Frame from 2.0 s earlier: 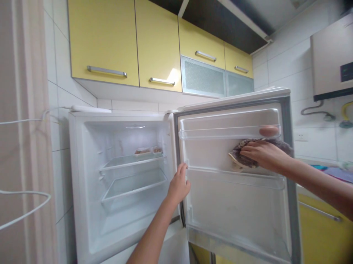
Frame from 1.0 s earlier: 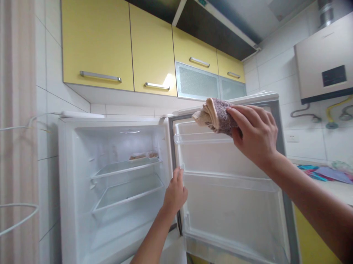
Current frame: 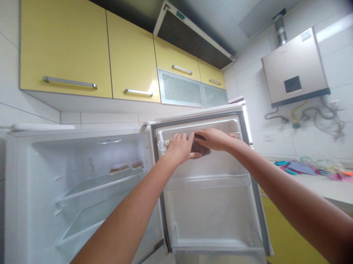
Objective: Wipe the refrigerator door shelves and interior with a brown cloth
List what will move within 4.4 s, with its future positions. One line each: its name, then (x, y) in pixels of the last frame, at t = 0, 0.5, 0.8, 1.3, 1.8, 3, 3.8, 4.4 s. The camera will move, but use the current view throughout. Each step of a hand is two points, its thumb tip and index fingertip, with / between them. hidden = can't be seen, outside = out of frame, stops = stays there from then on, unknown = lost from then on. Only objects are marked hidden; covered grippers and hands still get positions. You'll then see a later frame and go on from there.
brown patterned cloth: (194, 147) (190, 142) (186, 138) (223, 136) (196, 139) (214, 141) (169, 147) (175, 157)
left hand: (201, 155)/(194, 133) (194, 150)/(190, 136) (191, 138)/(185, 136) (234, 137)/(224, 135) (203, 143)/(197, 139) (212, 151)/(214, 134) (177, 153)/(172, 137) (189, 149)/(186, 143)
right hand: (198, 140)/(196, 138) (236, 138)/(232, 134) (233, 139)/(231, 135) (234, 140)/(233, 135) (234, 142)/(232, 134) (232, 143)/(232, 134) stops

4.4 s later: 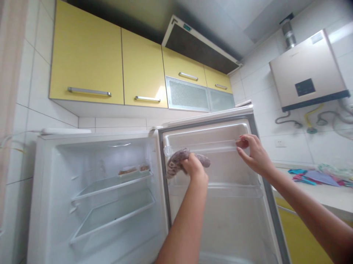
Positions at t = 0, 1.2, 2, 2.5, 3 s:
brown patterned cloth: (182, 161) (160, 160) (188, 138) (232, 137) hidden
left hand: (196, 154)/(192, 147) (177, 152)/(167, 150) (201, 140)/(198, 138) (238, 136)/(238, 135) unknown
right hand: (238, 148)/(239, 139) (249, 149)/(239, 138) stops

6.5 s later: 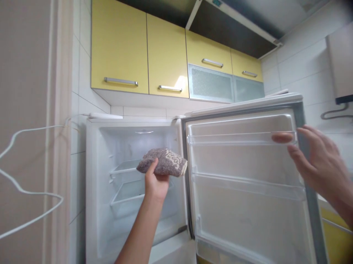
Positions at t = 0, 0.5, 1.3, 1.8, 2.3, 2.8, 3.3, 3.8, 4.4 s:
brown patterned cloth: (163, 162) (157, 234) (143, 231) (145, 227) (150, 229) (152, 215) (151, 216) (146, 213) (159, 221)
left hand: (158, 160)/(156, 155) (146, 213)/(156, 214) (137, 216)/(134, 213) (156, 221)/(152, 222) (153, 222)/(154, 219) (151, 202)/(153, 206) (152, 206)/(153, 205) (147, 203)/(149, 203) (129, 237)/(132, 233)
right hand: (287, 150)/(288, 131) (176, 230)/(157, 248) (159, 209)/(150, 217) (157, 212)/(155, 214) (158, 218)/(158, 210) (155, 207)/(155, 202) (156, 207)/(155, 199) (149, 206)/(149, 204) (169, 214)/(172, 206)

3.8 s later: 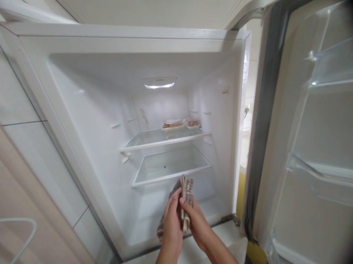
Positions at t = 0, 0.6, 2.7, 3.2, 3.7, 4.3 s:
brown patterned cloth: (179, 208) (193, 207) (156, 216) (158, 211) (156, 214) (170, 202)
left hand: (178, 196)/(180, 191) (159, 223)/(161, 215) unknown
right hand: (182, 200)/(180, 190) (207, 200)/(208, 188) (138, 246)/(140, 220) (141, 223)/(146, 211) (139, 234)/(141, 214) (158, 205)/(163, 194)

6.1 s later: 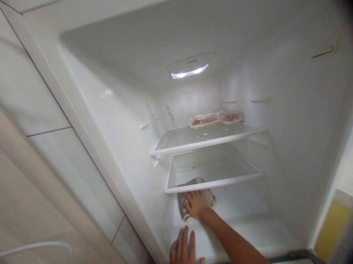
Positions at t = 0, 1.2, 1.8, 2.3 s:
brown patterned cloth: (195, 198) (261, 229) (236, 185) (193, 196)
left hand: (196, 252)/(193, 233) (194, 250)/(193, 233) (191, 245)/(192, 232) (189, 243)/(192, 229)
right hand: (185, 203)/(184, 194) (251, 235)/(251, 218) (228, 186)/(227, 181) (185, 202)/(184, 193)

